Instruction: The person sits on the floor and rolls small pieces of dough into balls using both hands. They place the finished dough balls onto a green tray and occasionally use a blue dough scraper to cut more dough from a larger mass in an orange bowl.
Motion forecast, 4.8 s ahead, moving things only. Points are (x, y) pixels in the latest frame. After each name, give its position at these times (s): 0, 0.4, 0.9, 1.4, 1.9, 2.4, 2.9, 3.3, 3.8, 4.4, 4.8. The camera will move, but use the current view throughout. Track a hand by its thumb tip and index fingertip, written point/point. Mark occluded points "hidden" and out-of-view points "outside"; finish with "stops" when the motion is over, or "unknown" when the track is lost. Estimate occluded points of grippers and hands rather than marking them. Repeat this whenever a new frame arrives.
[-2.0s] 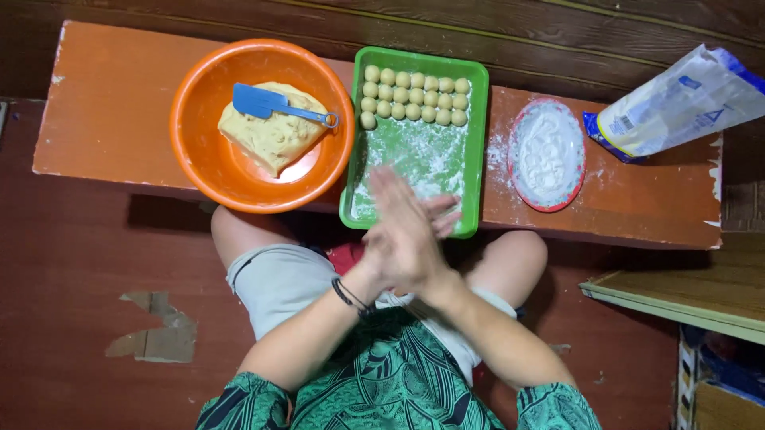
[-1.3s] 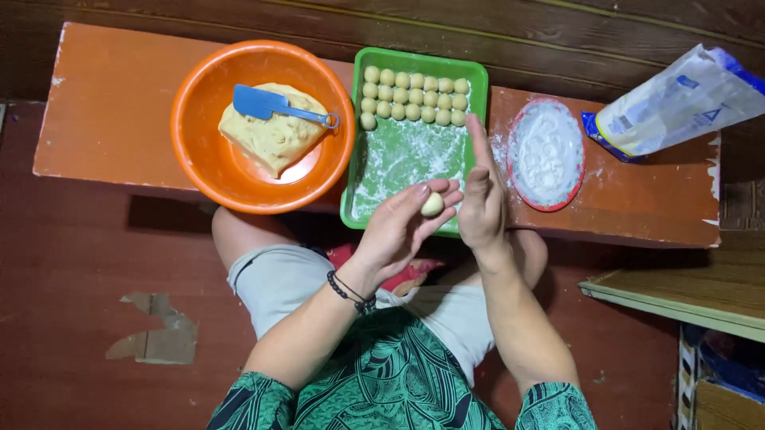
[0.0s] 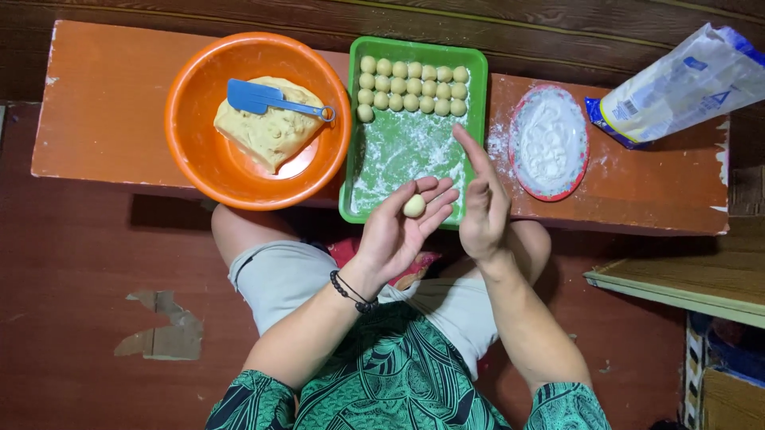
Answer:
small round dough ball: (414, 207) (408, 205) (401, 202) (390, 201) (379, 194) (380, 201) (379, 202) (381, 206) (379, 205) (383, 207) (383, 201)
left hand: (413, 184)/(439, 179) (416, 189)/(443, 172) (402, 183)/(421, 174) (399, 179)/(412, 162) (381, 166)/(400, 146) (380, 164)/(397, 146) (380, 167)/(394, 146) (395, 184)/(394, 149) (392, 184)/(390, 151) (377, 168)/(403, 153) (369, 170)/(395, 163)
right hand: (485, 184)/(463, 129) (364, 270)/(364, 199) (448, 186)/(443, 177) (436, 197)/(427, 177) (444, 196)/(434, 179) (442, 199)/(433, 185) (436, 200)/(427, 187) (417, 205)/(409, 187) (423, 206)/(414, 190) (381, 220)/(383, 193) (376, 206)/(374, 186)

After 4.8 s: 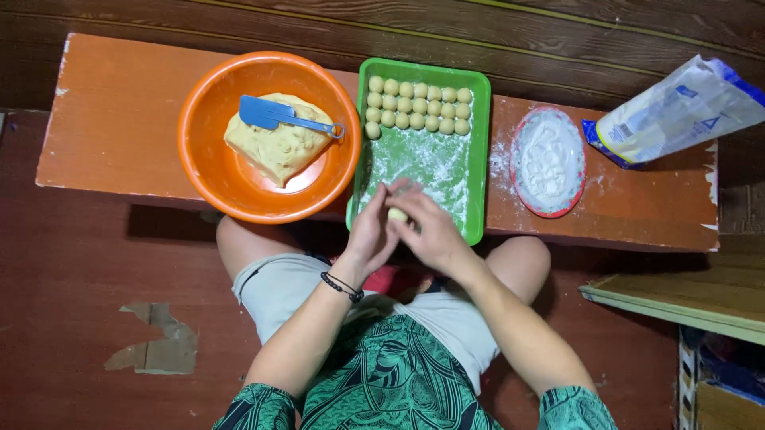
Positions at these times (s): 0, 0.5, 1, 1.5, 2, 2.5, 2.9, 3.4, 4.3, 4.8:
small round dough ball: (397, 215) (391, 137) (387, 132) (386, 129) (383, 130) stops
blue dough scraper: (281, 117) (281, 117) (281, 117) (281, 117) (281, 117) (288, 77) (292, 89) (294, 84) (308, 113) (283, 121)
large dough mass: (279, 141) (279, 141) (279, 141) (279, 141) (279, 141) (279, 141) (278, 131) (269, 125) (251, 152) (249, 161)
left hand: (383, 184)/(406, 178) (385, 212)/(393, 205) (382, 213)/(392, 207) (382, 214)/(393, 209) (308, 195)/(310, 171) (322, 205)/(312, 189) (260, 137)/(244, 110) (320, 138)/(305, 111) (289, 128)/(288, 123) (273, 125)/(271, 115)
right hand: (389, 220)/(388, 200) (385, 146)/(391, 130) (384, 142)/(393, 124) (381, 137)/(390, 122) (336, 134)/(326, 114) (308, 106)/(313, 106) (315, 128)/(312, 111) (314, 128)/(311, 109) (322, 145)/(318, 118) (301, 153)/(291, 125)

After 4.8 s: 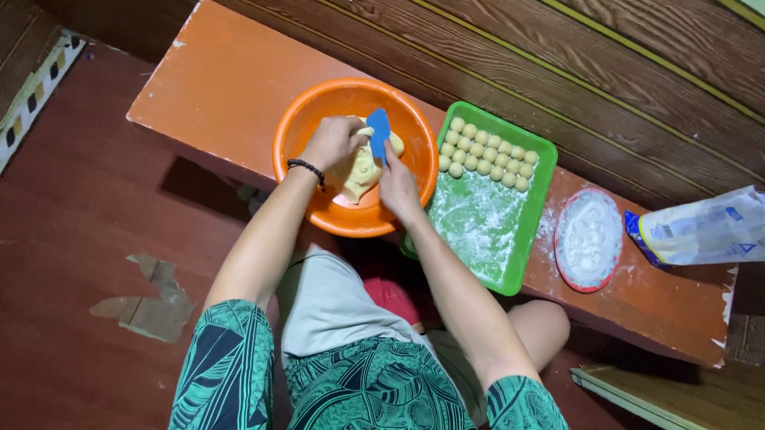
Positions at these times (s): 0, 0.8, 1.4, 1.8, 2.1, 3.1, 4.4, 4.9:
blue dough scraper: (380, 137) (359, 159) (365, 168) stops
large dough mass: (360, 165) (347, 154) stops
pliable piece of dough: (365, 131) (339, 132) (373, 185) (386, 202) (369, 210) hidden hidden hidden
left hand: (366, 137)/(366, 128) (338, 136)/(339, 129) (371, 200)/(361, 160) (392, 210)/(395, 183) (377, 212)/(380, 201) (317, 174)/(313, 151) (458, 233)/(504, 225) (479, 231)/(516, 226)
right hand: (388, 170)/(385, 143) (360, 190)/(363, 166) (375, 193)/(375, 173) (393, 197)/(390, 185) (384, 203)/(379, 199) (367, 149)/(368, 124) (435, 331)/(453, 255) (477, 258)/(520, 250)

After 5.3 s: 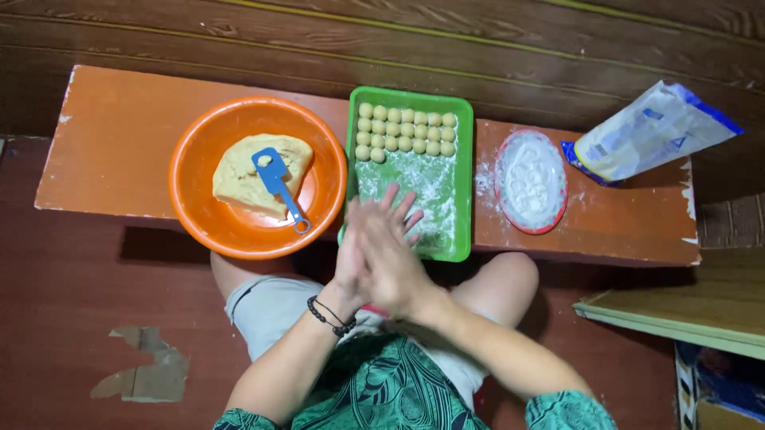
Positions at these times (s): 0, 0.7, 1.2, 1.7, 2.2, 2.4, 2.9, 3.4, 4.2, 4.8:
pliable piece of dough: hidden hidden (392, 216) (367, 227) (279, 226) (249, 216) (229, 226) (240, 218) (416, 226) (427, 228)
left hand: (354, 209)/(400, 191) (401, 227)/(416, 211) (390, 213)/(391, 200) (375, 228)/(375, 212) (292, 221)/(291, 212) (251, 217)/(246, 206) (228, 235)/(221, 216) (249, 221)/(243, 204) (419, 240)/(414, 211) (429, 233)/(429, 215)
right hand: (340, 282)/(347, 211) (390, 218)/(390, 173) (393, 228)/(396, 202) (376, 231)/(371, 218) (291, 223)/(285, 210) (260, 203)/(258, 190) (258, 166)/(254, 162) (253, 215)/(234, 206) (423, 231)/(431, 200) (434, 231)/(432, 216)

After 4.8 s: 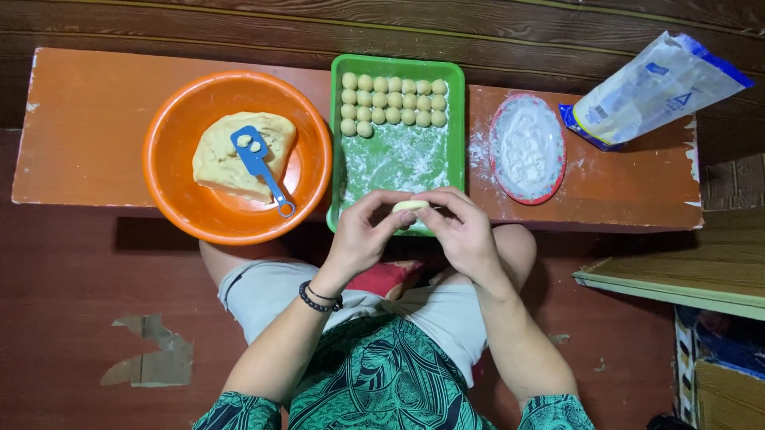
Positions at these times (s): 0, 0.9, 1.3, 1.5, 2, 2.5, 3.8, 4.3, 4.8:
pliable piece of dough: (410, 207) (410, 207) (416, 201) (414, 202) (405, 195) (400, 191) (402, 198) (401, 187) (396, 195)
left hand: (411, 212)/(411, 192) (407, 213)/(408, 199) (405, 218)/(404, 202) (396, 217)/(395, 201) (384, 211)/(382, 198) (390, 210)/(389, 186) (386, 207)/(386, 195) (387, 213)/(383, 202) (381, 208)/(383, 193)
right hand: (418, 209)/(416, 193) (416, 204)/(414, 191) (426, 186)/(428, 172) (432, 183)/(434, 170) (434, 180)/(430, 170) (397, 211)/(405, 183) (423, 195)/(420, 179) (416, 167)/(414, 154) (400, 196)/(394, 179)

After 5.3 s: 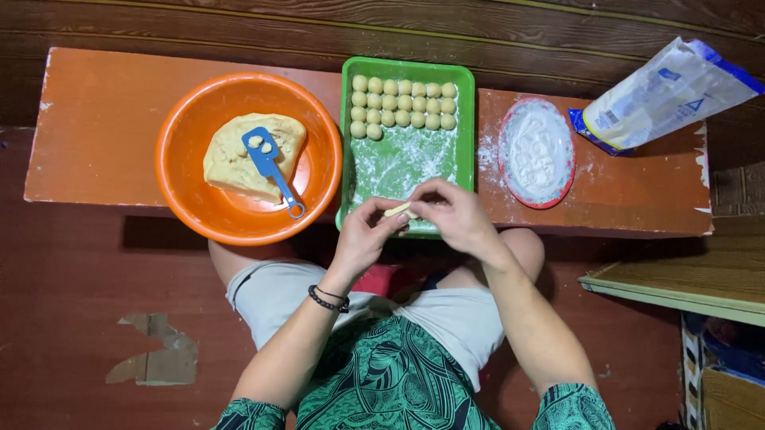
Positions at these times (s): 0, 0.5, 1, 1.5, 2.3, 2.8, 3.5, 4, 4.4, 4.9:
pliable piece of dough: (399, 210) (402, 204) (408, 191) (408, 187) (407, 209) (406, 201) (395, 190) (393, 203) (402, 199) (404, 175)
left hand: (409, 218)/(404, 203) (393, 209)/(393, 195) (385, 206)/(381, 190) (396, 212)/(394, 187) (408, 217)/(404, 203) (391, 207)/(389, 191) (387, 203)/(390, 191) (395, 205)/(390, 191) (394, 213)/(392, 194) (383, 198)/(375, 176)
right hand: (412, 205)/(412, 193) (419, 200)/(411, 187) (435, 184)/(432, 169) (406, 199)/(414, 175) (420, 206)/(413, 192) (428, 197)/(421, 182) (397, 204)/(399, 182) (398, 211)/(396, 189) (419, 195)/(417, 176) (428, 185)/(433, 166)

